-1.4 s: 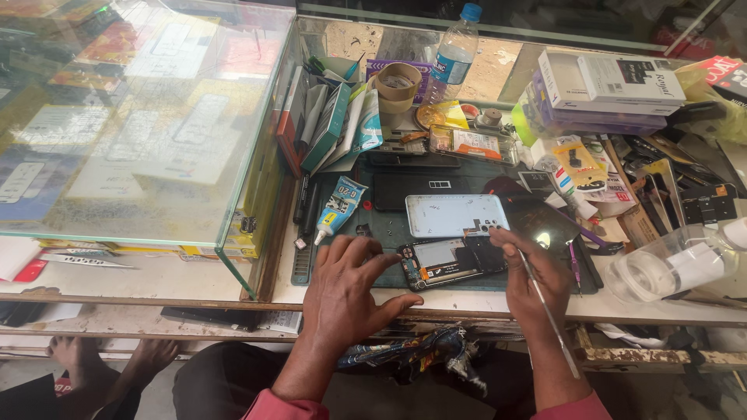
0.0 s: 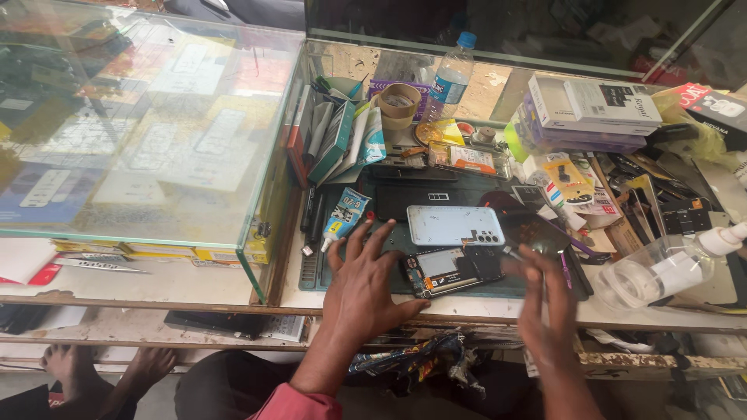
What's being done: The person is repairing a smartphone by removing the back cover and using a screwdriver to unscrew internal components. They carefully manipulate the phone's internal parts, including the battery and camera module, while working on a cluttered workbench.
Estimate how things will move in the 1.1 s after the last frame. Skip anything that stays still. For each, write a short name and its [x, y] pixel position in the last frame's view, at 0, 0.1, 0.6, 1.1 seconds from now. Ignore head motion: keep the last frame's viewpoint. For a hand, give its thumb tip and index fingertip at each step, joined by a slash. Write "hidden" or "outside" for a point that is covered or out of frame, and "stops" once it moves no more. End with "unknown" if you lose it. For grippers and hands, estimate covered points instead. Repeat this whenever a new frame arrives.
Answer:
thin metal tool: [545, 301] [557, 299] [567, 258] [558, 269]
right hand: [528, 268]/[519, 253] [535, 282]/[530, 273] [577, 275]/[590, 281] [648, 275]/[719, 272]

